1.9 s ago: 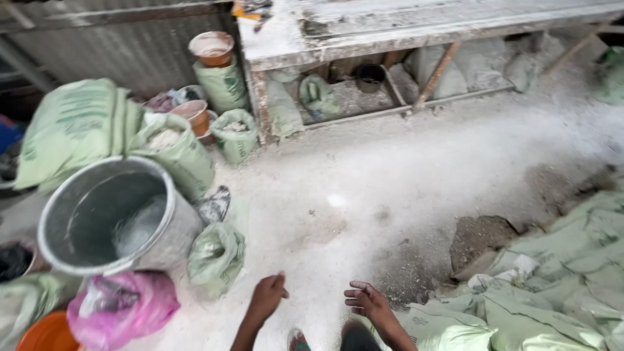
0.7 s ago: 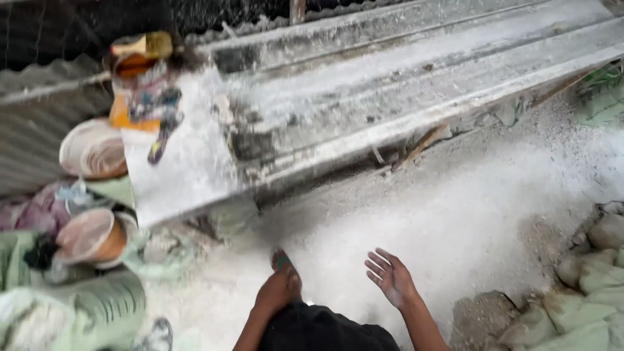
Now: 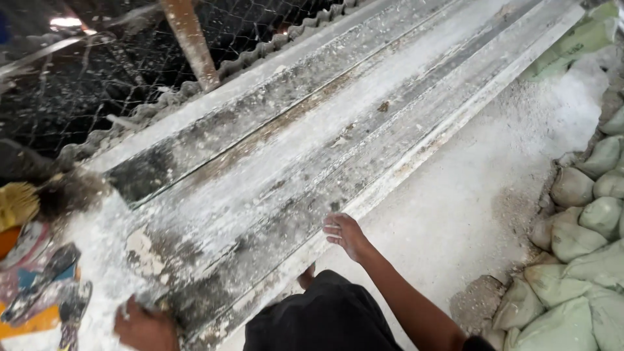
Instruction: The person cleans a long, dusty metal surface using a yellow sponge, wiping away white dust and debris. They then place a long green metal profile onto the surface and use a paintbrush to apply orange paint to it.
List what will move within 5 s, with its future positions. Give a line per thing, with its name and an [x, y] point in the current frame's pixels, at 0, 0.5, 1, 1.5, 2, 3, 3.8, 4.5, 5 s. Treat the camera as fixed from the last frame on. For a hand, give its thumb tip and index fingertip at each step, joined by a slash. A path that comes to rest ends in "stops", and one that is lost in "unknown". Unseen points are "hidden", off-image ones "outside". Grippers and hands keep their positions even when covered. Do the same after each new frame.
long plaster-speckled glass strip: [375, 164] [367, 165] [362, 135] [418, 76] [454, 65] [373, 42] [353, 60] [344, 70] [258, 111]
right hand: [334, 217]/[329, 215] [353, 186]/[370, 187] [345, 163]/[342, 180] [355, 135]/[355, 150] [464, 74]/[468, 75] [428, 35]/[429, 37] [425, 38]/[439, 41] [373, 74]/[376, 58] [367, 80]/[362, 71]

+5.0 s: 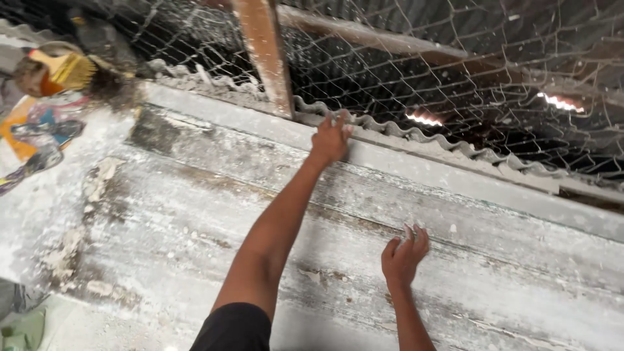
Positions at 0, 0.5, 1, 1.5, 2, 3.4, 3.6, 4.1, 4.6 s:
yellow-orange flat scraper: [19, 127] [19, 127] [19, 127] [66, 142] [10, 142] [59, 236] [43, 233] [86, 227] [101, 161]
left hand: [349, 133]/[346, 119] [218, 240]/[220, 242] [34, 168]/[30, 166] [51, 137]/[53, 140] outside [65, 225]/[72, 212] [57, 220]/[65, 208] [104, 218]/[121, 199] [110, 152]/[117, 138]
right hand: [398, 240]/[405, 228] [356, 248]/[361, 236] [177, 245]/[174, 234] [107, 241]/[114, 230] [125, 242]/[127, 230] [159, 277]/[177, 264] [163, 273]/[179, 261] [164, 275]/[184, 263] [157, 274]/[178, 263]

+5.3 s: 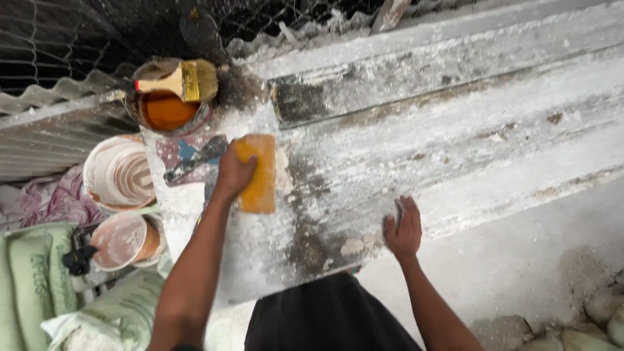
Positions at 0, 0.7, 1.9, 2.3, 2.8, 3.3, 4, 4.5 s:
yellow-orange flat scraper: [257, 174] [269, 168] [300, 204] [325, 195] [335, 242] [359, 242] [369, 233] [420, 211]
left hand: [251, 156]/[242, 142] [276, 155]/[265, 137] [306, 219]/[318, 217] [326, 211]/[338, 212] [337, 260]/[348, 259] [364, 255]/[365, 257] [373, 244]/[376, 245] [426, 222]/[432, 222]
right hand: [390, 216]/[394, 200] [389, 216]/[395, 201] [385, 215]/[393, 199] [391, 213]/[393, 196] [421, 222]/[416, 208] [424, 256]/[418, 251] [446, 245]/[429, 240] [448, 244]/[437, 241]

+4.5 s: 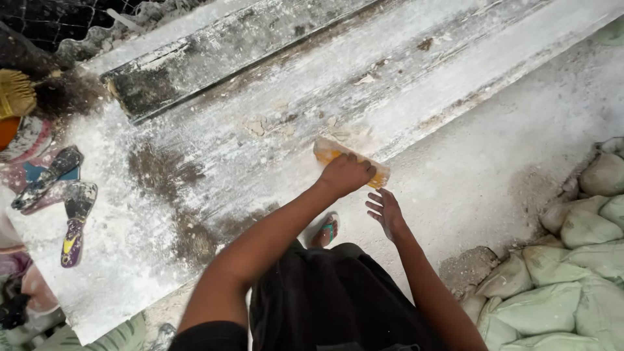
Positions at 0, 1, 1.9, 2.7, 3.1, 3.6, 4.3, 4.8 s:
yellow-orange flat scraper: [351, 163] [271, 154] [267, 141] [213, 154] [228, 181] [246, 207] [255, 222] [272, 174]
left hand: [358, 172]/[365, 171] [273, 172]/[291, 166] [274, 141]/[283, 143] [221, 163]/[212, 155] [241, 194]/[228, 190] [259, 211]/[246, 209] [254, 224]/[238, 224] [283, 174]/[265, 177]
right hand: [386, 189]/[380, 189] [374, 149]/[384, 139] [371, 149]/[387, 137] [368, 135]/[367, 120] [365, 114]/[360, 102] [365, 107]/[362, 93] [376, 93]/[367, 90] [376, 89]/[366, 85]

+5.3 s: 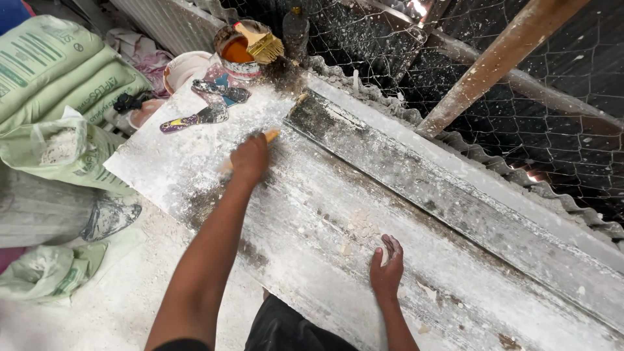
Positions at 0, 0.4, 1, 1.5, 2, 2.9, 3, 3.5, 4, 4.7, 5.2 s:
yellow-orange flat scraper: [253, 149] [298, 155] [359, 196] [262, 248] [274, 252] [276, 246] [278, 249] [280, 249] [296, 253] [305, 247] [295, 245]
left hand: [264, 146]/[261, 144] [285, 158]/[296, 149] [349, 208]/[354, 196] [259, 232]/[255, 220] [272, 247]/[271, 231] [275, 244]/[270, 226] [274, 243]/[269, 223] [277, 239]/[269, 220] [291, 236]/[283, 221] [306, 236]/[297, 217] [295, 227]/[287, 209]
right hand: [379, 250]/[389, 238] [379, 254]/[386, 237] [382, 249]/[392, 234] [385, 245]/[381, 249] [383, 254]/[385, 253] [413, 269]/[421, 249] stops

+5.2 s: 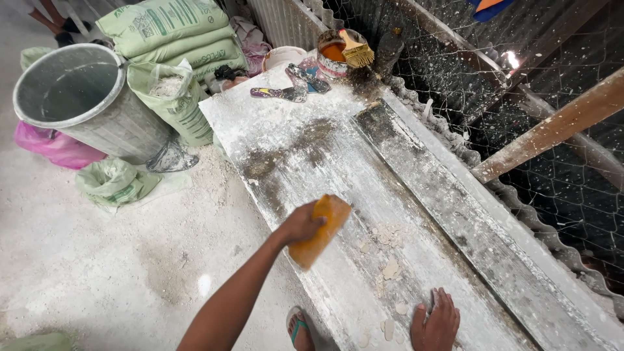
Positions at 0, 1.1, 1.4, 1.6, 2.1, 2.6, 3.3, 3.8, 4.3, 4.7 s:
yellow-orange flat scraper: [319, 232] [302, 222] [323, 228] [297, 192] [354, 201] [396, 255] [353, 281] [329, 317] outside outside
left hand: [325, 215]/[323, 200] [308, 209]/[304, 209] [328, 217]/[327, 204] [307, 190]/[302, 180] [363, 199]/[361, 185] [402, 248]/[401, 233] [361, 280]/[352, 260] [330, 311]/[326, 291] outside outside
right hand: [422, 307]/[435, 294] [419, 309]/[432, 293] [419, 310]/[431, 293] [421, 312]/[433, 294] [424, 320]/[438, 303] [445, 339]/[463, 325] outside outside outside outside

